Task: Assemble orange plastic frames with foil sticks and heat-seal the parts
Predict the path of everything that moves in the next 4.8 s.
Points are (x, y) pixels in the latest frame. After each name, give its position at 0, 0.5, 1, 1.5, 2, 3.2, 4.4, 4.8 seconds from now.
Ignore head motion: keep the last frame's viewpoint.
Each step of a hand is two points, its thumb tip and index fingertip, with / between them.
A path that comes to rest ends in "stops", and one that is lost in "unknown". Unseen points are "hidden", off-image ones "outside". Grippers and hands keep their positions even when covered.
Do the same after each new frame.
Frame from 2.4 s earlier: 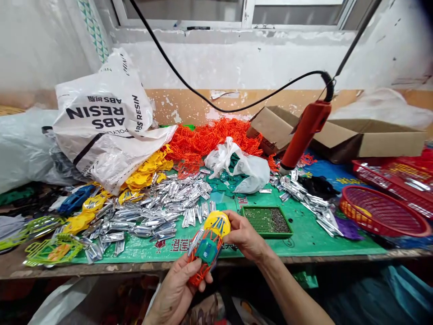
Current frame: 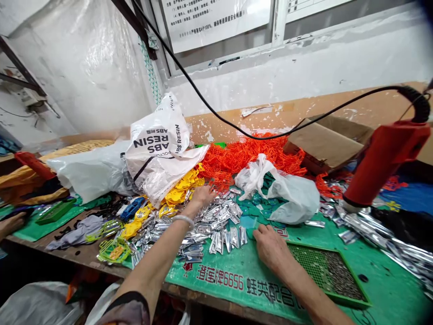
orange plastic lattice frame: hidden (209, 183) (201, 223) (222, 246) (233, 250) (240, 259) (241, 263) (245, 265)
small teal plastic cover: hidden hidden hidden hidden (245, 244) (250, 255) (252, 264) (263, 258)
right hand: (260, 236)/(254, 240) (260, 236)/(256, 237) (256, 237)/(251, 239) (258, 230)/(248, 229) (254, 252)/(237, 231) (252, 264)/(245, 249) (257, 275)/(245, 255) (264, 269)/(260, 254)

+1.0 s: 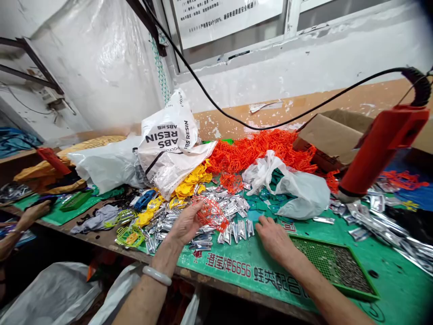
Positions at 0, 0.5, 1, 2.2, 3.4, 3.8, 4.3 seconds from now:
orange plastic lattice frame: (212, 215) (231, 237) (242, 240) (249, 249) (250, 253) stops
small teal plastic cover: hidden hidden (253, 236) (259, 247) (261, 255) (272, 250) (262, 255)
left hand: (206, 201)/(208, 207) (229, 230)/(229, 230) (252, 237)/(249, 234) (256, 244)/(258, 242) (253, 247)/(256, 245) stops
right hand: (264, 231)/(259, 234) (267, 224)/(256, 223) (262, 244)/(246, 224) (261, 255)/(254, 240) (265, 265)/(255, 246) (272, 260)/(269, 246) (263, 266)/(256, 246)

